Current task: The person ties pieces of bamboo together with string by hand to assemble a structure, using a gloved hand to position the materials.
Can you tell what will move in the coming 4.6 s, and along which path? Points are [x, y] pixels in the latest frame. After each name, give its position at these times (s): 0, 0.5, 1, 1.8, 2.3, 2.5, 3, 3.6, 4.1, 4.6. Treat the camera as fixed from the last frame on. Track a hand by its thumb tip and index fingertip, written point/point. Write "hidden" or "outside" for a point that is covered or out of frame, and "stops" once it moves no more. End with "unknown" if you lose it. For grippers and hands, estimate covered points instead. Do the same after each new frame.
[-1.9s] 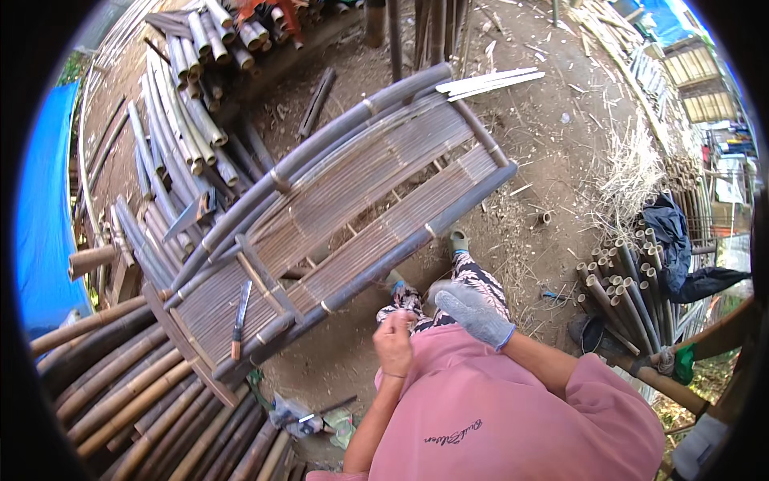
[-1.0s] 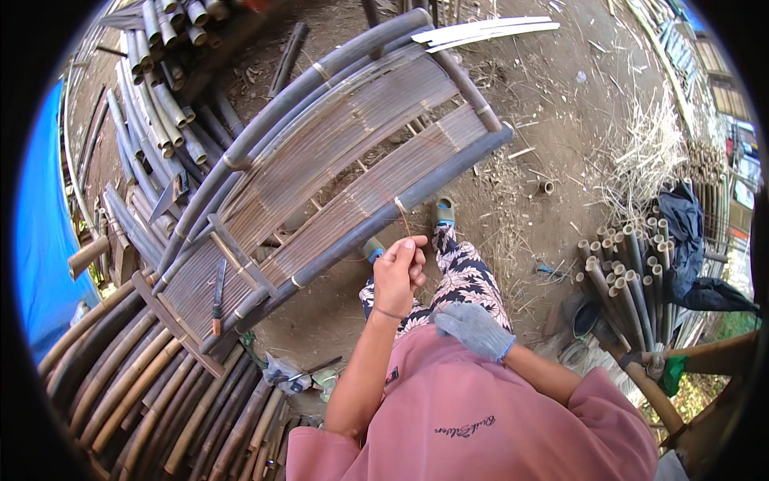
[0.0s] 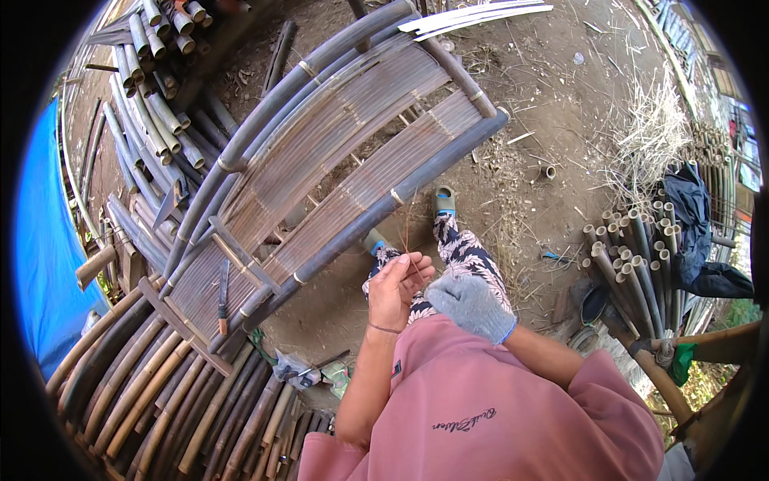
thin red string: [410, 244] [408, 241] [419, 263] [406, 269] [425, 249] [420, 250] [419, 229] [422, 130] [416, 137] [384, 164]
left hand: [402, 257]/[416, 255] [409, 267]/[419, 269] [413, 271]/[416, 261] [351, 216]/[365, 205] [369, 225]/[378, 216] [403, 241]/[413, 233] [386, 246]/[391, 247] [396, 229]/[397, 229] [416, 163]/[417, 163] [409, 150]/[408, 152]
right hand: [434, 295]/[433, 295] [434, 289]/[429, 271] [431, 295]/[430, 294] [451, 324]/[441, 314] [444, 296]/[443, 289] [424, 289]/[425, 278] [436, 265]/[421, 251] [463, 135]/[464, 135] [447, 139]/[447, 141] [442, 132]/[439, 139]

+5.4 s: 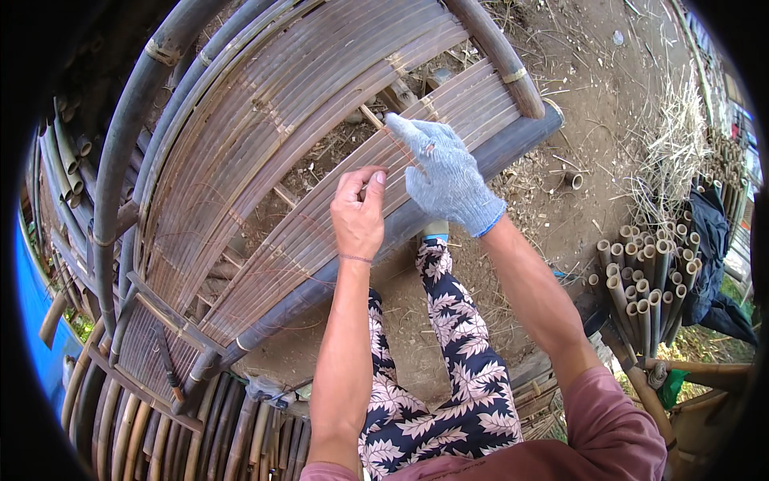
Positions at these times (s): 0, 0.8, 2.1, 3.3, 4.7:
thin red string: [306, 222] [317, 229] [312, 224] [316, 230] [321, 226]
left hand: [378, 174]/[379, 171] [416, 226]/[419, 224] [394, 219]/[396, 216] [412, 227]/[417, 218] [406, 204]/[408, 205]
right hand: [411, 166]/[390, 134] [434, 238]/[440, 234] [417, 227]/[411, 198] [433, 230]/[438, 224] [432, 216]/[427, 202]

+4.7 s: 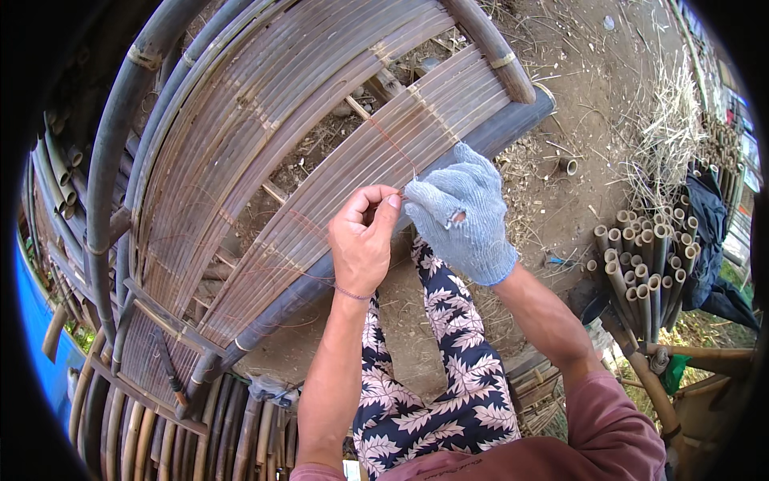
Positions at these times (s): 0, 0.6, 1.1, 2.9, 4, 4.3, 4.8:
thin red string: [310, 224] [298, 240] [331, 241] hidden outside outside [389, 476]
left hand: [395, 197]/[397, 198] [485, 310]/[483, 302] [249, 199]/[241, 195] [243, 457]/[241, 454] outside [345, 479]/[350, 475] outside
right hand: [422, 208]/[415, 194] [501, 218]/[475, 215] [592, 272]/[597, 252] outside outside outside outside/[433, 480]

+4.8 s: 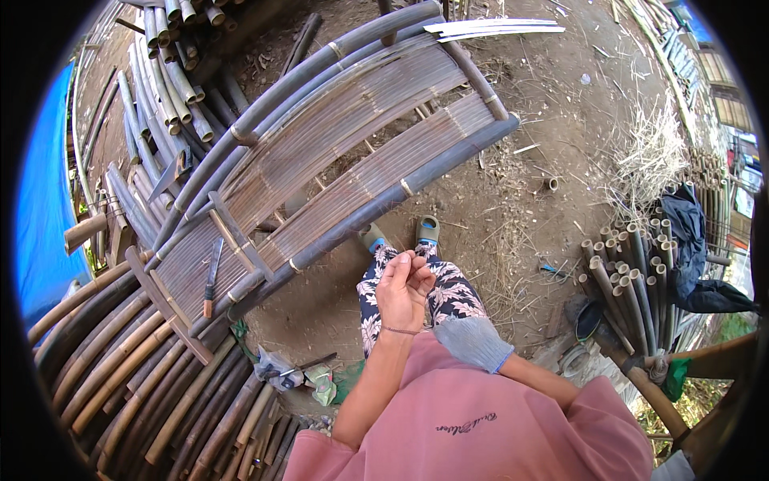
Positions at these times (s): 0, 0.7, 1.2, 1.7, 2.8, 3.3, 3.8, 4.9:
thin red string: [418, 271] [421, 270] [363, 190] [354, 182] [380, 174] [377, 170] [387, 184] [373, 170]
left hand: [401, 258]/[409, 256] [402, 253]/[408, 250] [338, 333]/[340, 335] [327, 355]/[331, 359] [393, 200]/[397, 202] [379, 201]/[379, 205] [390, 210]/[393, 216] [376, 199]/[374, 195]
right hand: [441, 336]/[445, 336] [446, 349]/[450, 348] [436, 203]/[438, 198] [404, 166]/[404, 174] [406, 212]/[406, 216] [400, 206]/[389, 196] [408, 214]/[411, 212] [385, 199]/[386, 195]

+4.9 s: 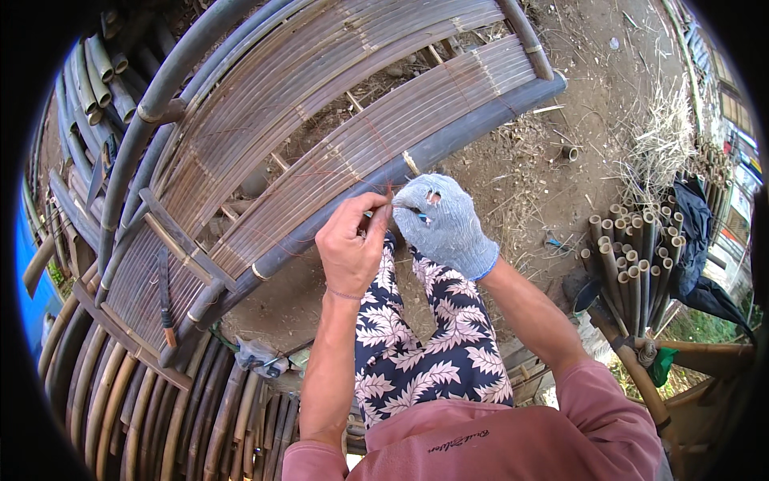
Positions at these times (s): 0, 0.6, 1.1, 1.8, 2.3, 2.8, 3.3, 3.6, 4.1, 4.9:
thin red string: [375, 156] [380, 165] [388, 169] [380, 163] [384, 165] [382, 165] [364, 195] [377, 186] [388, 145] [346, 233]
left hand: [384, 211]/[380, 204] [386, 213]/[389, 216] [398, 230]/[408, 223] [398, 217]/[395, 208] [396, 216]/[396, 215] [400, 212]/[402, 214] [482, 307]/[485, 301] [423, 277]/[427, 273] [301, 111]/[307, 103] [376, 436]/[376, 436]
right hand: [399, 211]/[401, 204] [405, 218]/[403, 210] [418, 241]/[430, 241] [411, 220]/[413, 213] [424, 215]/[423, 197] [418, 213]/[419, 210] [585, 194]/[570, 183] [671, 175]/[670, 174] [590, 207]/[595, 186] [427, 259]/[423, 265]

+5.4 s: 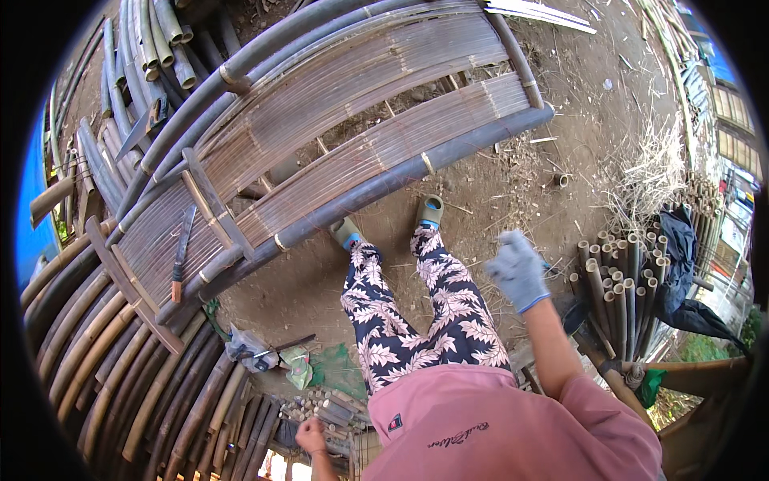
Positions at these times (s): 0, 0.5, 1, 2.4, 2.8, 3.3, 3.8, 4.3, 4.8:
thin red string: [408, 331] [380, 310] [401, 285] [378, 246] [398, 286] [388, 274] [393, 281] [375, 252] [342, 164]
left hand: [311, 421]/[310, 421] [333, 332]/[334, 320] [382, 276]/[386, 275] [394, 292]/[405, 294] [388, 322]/[399, 323] [389, 293]/[398, 290] [388, 298]/[395, 295] [267, 371]/[271, 373] [299, 370]/[303, 373]
right hand: [504, 241]/[502, 245] [448, 298]/[446, 288] [477, 357]/[480, 350] [424, 316]/[410, 312] [439, 272]/[423, 281] [418, 350]/[413, 343] [409, 334]/[414, 314] [466, 244]/[463, 245] [396, 173]/[395, 169]

